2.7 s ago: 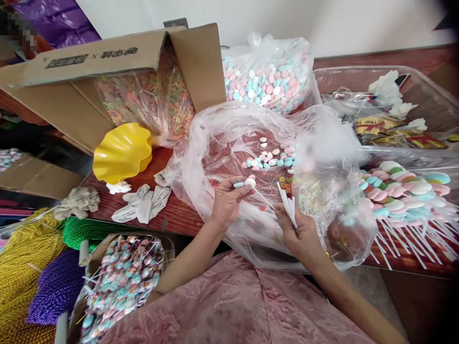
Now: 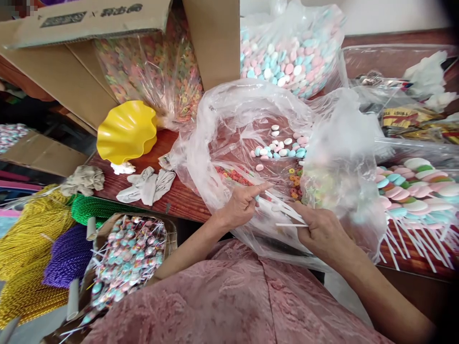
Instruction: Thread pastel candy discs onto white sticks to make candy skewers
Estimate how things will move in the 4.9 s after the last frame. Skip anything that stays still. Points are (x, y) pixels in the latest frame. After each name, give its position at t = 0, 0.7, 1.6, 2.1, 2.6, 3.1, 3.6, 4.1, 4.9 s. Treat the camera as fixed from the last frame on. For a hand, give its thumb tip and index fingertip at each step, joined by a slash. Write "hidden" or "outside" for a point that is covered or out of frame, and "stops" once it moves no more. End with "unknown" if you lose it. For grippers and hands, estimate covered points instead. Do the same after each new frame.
bundle of white sticks: (285, 210) (293, 212) (308, 218) (337, 212) (317, 218) (300, 218) (309, 202) (301, 207) (314, 203)
white skewer stick: (271, 204) (279, 202) (301, 199) (312, 197) (290, 200) (282, 202) (283, 189) (278, 192) (279, 187)
white candy disc: hidden hidden hidden (322, 210) (304, 214) (291, 212) (295, 207) stops
blue candy disc: hidden (266, 188) (301, 200) (318, 205) (300, 209) (288, 207) (292, 204) stops
orange candy ring: hidden hidden hidden hidden (284, 188) (276, 195) (281, 197) (286, 199) (288, 195)
left hand: (256, 203)/(275, 187) (269, 196)/(269, 184) (292, 219)/(305, 210) (296, 193)/(295, 194) (291, 194)/(284, 191) (279, 193)/(278, 192) (301, 198)/(292, 207) unknown
right hand: (301, 224)/(283, 212) (302, 223)/(285, 205) (294, 225)/(283, 216) (326, 219)/(316, 208) (318, 232)/(301, 221) (305, 232)/(289, 215) (297, 213)/(287, 211) (300, 220)/(285, 211) (298, 213)/(289, 213)

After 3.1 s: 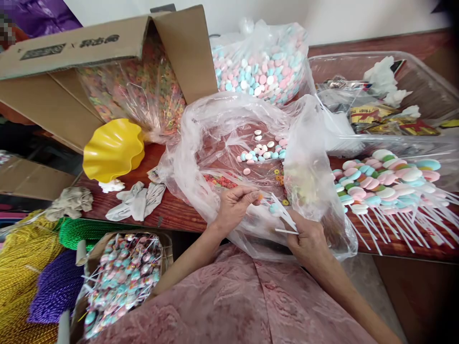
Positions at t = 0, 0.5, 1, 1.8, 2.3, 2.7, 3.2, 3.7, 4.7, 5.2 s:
bundle of white sticks: (285, 216) (291, 200) (287, 206) (294, 200) (275, 211) (275, 213) (272, 218) (267, 212) (330, 189) (351, 206)
white skewer stick: (268, 203) (267, 190) (264, 193) (263, 189) (251, 197) (250, 196) (250, 196) (251, 197) (307, 195) (324, 194)
white candy disc: (278, 211) (279, 206) (278, 206) (278, 204) (265, 210) (265, 209) (262, 212) (255, 209) (309, 195) (326, 203)
blue candy disc: (274, 207) (277, 204) (275, 204) (274, 201) (262, 207) (263, 206) (260, 208) (254, 205) (307, 192) (326, 200)
orange candy ring: (259, 197) (266, 198) (272, 200) (271, 196) (258, 202) (259, 201) (256, 203) (251, 200) (306, 189) (325, 196)
blue and white candy disc pair: hidden hidden hidden (244, 175) (234, 185) (234, 185) (240, 187) (244, 185) (303, 183) (324, 189)
left hand: (261, 195)/(261, 194) (280, 197)/(275, 207) unknown
right hand: (292, 229)/(275, 215) (282, 211)/(273, 211) (287, 218)/(273, 211) (282, 212)/(274, 213) (275, 221)/(265, 220) (278, 224)/(263, 212) (275, 226)/(261, 216) (262, 220)/(254, 218) (305, 202)/(306, 211) (323, 204)/(320, 219)

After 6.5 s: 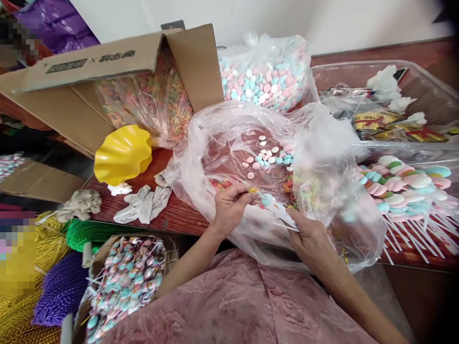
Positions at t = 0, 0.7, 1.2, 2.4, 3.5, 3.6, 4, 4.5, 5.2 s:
bundle of white sticks: (285, 217) (284, 217) (296, 224) (298, 216) (293, 217) (292, 217) (282, 223) (283, 217) (274, 210)
white skewer stick: (267, 201) (267, 206) (280, 217) (280, 204) (272, 207) (272, 206) (266, 210) (266, 207) (258, 205)
white candy disc: hidden hidden (283, 221) (289, 215) (282, 218) (282, 218) (277, 217) (272, 215) (264, 213)
blue candy disc: (280, 206) (271, 209) (281, 218) (287, 212) (280, 214) (280, 214) (271, 216) (270, 212) (261, 209)
orange candy ring: (278, 204) (268, 207) (279, 214) (284, 208) (277, 210) (277, 210) (268, 213) (267, 207) (258, 206)
blue and white candy disc pair: (268, 201) (263, 202) (276, 208) (278, 202) (270, 205) (271, 204) (264, 206) (262, 202) (253, 201)
yellow candy ring: (253, 190) (257, 198) (274, 202) (273, 198) (263, 201) (264, 201) (258, 202) (257, 197) (248, 196)
pink candy disc: (245, 164) (245, 164) (245, 164) hidden (254, 190) (253, 190) (253, 193) (252, 193) (245, 192)
left hand: (260, 195)/(256, 190) (258, 199)/(256, 192) (278, 202)/(274, 213) (247, 169)/(247, 172) (260, 193)/(254, 185) (260, 193)/(253, 184) (255, 197)/(258, 191) (253, 197)/(257, 193) (246, 177)/(249, 191)
right hand: (293, 226)/(277, 214) (282, 224)/(270, 214) (286, 228)/(287, 240) (298, 227)/(288, 224) (290, 228)/(288, 233) (292, 229)/(286, 232) (288, 235)/(274, 229) (280, 228)/(270, 225) (269, 221)/(264, 225)

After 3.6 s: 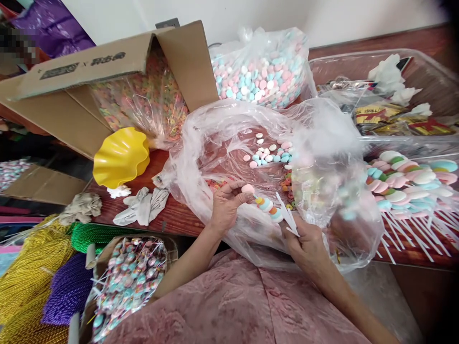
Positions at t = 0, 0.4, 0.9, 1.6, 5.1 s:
bundle of white sticks: (288, 217) (278, 224) (279, 217) (270, 210) hidden
white skewer stick: (268, 206) (263, 210) (262, 207) (253, 206) hidden
white candy disc: (278, 218) (274, 217) (268, 215) (259, 213) hidden
blue candy disc: (276, 214) (268, 216) (266, 212) (257, 209) hidden
orange candy ring: (273, 210) (265, 213) (263, 207) (254, 207) hidden
blue and white candy disc pair: (267, 204) (261, 206) (258, 202) (248, 201) hidden
yellow candy ring: (260, 201) (254, 202) (252, 198) (244, 197) hidden
pink candy disc: (248, 190) (247, 193) (244, 192) (234, 195) hidden
pink candy disc: hidden hidden hidden (238, 161) (252, 157)
left hand: (254, 194)/(247, 184) (250, 198)/(253, 192) (248, 198)/(252, 193) (240, 178)/(244, 191) (256, 159)/(258, 159)
right hand: (288, 229)/(283, 233) (284, 236)/(270, 229) (276, 229)/(266, 225) (265, 222)/(260, 225) unknown

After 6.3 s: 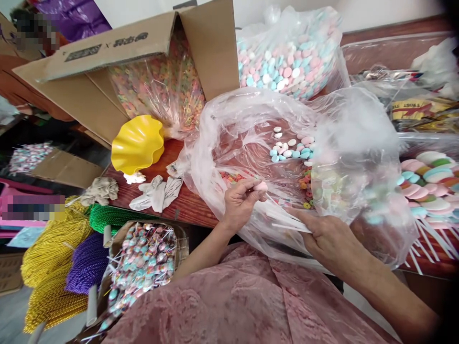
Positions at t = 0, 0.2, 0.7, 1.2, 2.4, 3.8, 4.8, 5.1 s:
bundle of white sticks: (288, 220) (284, 218) (319, 224) hidden (355, 218) (339, 221) (302, 216) (299, 222)
white skewer stick: (275, 204) (276, 204) (297, 204) hidden (326, 192) (314, 195) (279, 201) (276, 201)
pink candy disc: (261, 187) (264, 189) (284, 192) (319, 207) (329, 204) (321, 207) (288, 205) (285, 207)
left hand: (267, 193)/(264, 183) (266, 194)/(269, 189) (289, 199)/(292, 193) (311, 209)/(317, 203) (285, 180)/(285, 182) unknown

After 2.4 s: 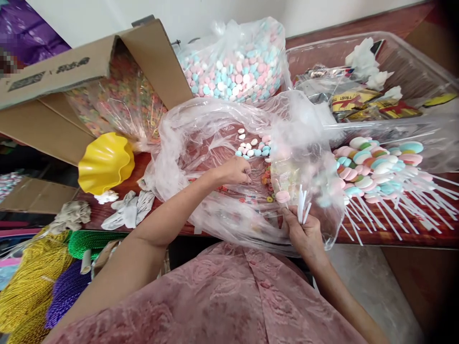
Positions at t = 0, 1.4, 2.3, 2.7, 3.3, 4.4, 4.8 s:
bundle of white sticks: (303, 206) (291, 210) (263, 211) (257, 217) (252, 216) (281, 206) (280, 209)
white skewer stick: (279, 186) (269, 190) (243, 200) (238, 200) (236, 196) (261, 189) (260, 192)
pink candy disc: (283, 197) (276, 200) (251, 203) (245, 205) (242, 201) (269, 199) (269, 202)
red candy ring: hidden hidden (229, 195) (227, 196) (228, 197) (265, 195) (265, 197)
right hand: (283, 211)/(287, 227) (277, 216)/(274, 223) (267, 220)/(256, 212) (261, 225)/(245, 215) (257, 222)/(242, 208) (271, 210)/(265, 201) (274, 213)/(263, 204)

